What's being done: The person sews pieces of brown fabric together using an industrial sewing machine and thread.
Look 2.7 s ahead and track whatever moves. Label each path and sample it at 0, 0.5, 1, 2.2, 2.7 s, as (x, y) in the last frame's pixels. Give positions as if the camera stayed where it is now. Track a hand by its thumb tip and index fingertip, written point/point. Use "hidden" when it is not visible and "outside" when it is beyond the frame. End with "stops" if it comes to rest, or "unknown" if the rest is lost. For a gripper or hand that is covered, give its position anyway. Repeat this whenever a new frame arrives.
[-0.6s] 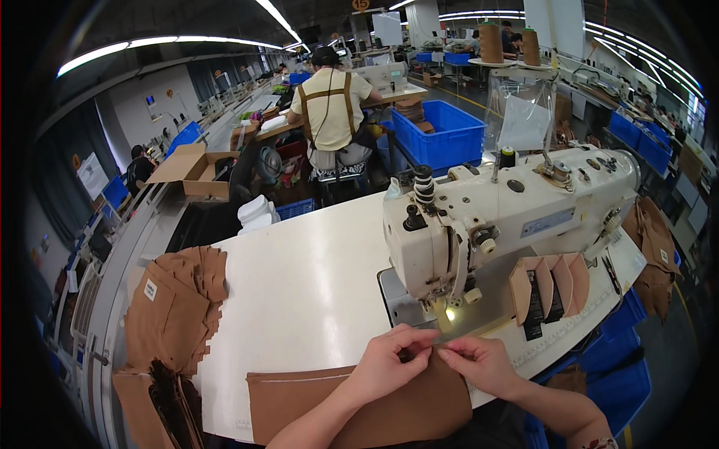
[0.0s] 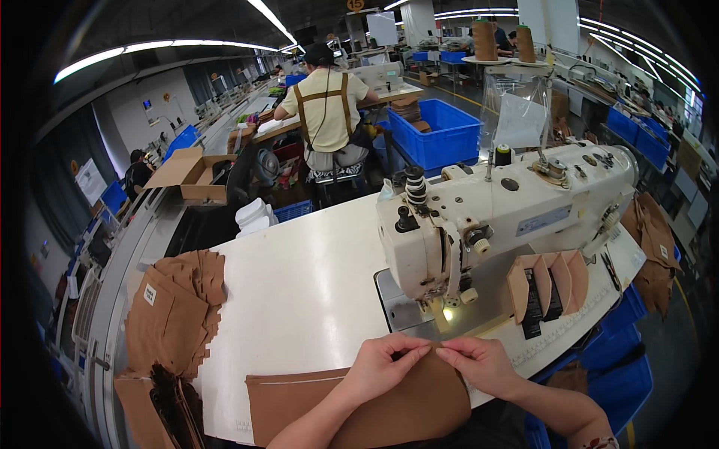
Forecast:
brown fabric panel with white zipper line: (362, 413) (329, 382) (339, 380) (345, 375) (346, 372)
left hand: (425, 350)/(427, 343) (404, 326)/(409, 319) (414, 325)/(411, 320) (414, 317)/(400, 303) (414, 315)/(402, 306)
right hand: (442, 356)/(437, 347) (422, 381)/(420, 351) (434, 366)/(434, 352) (435, 344)/(434, 330) (433, 340)/(430, 327)

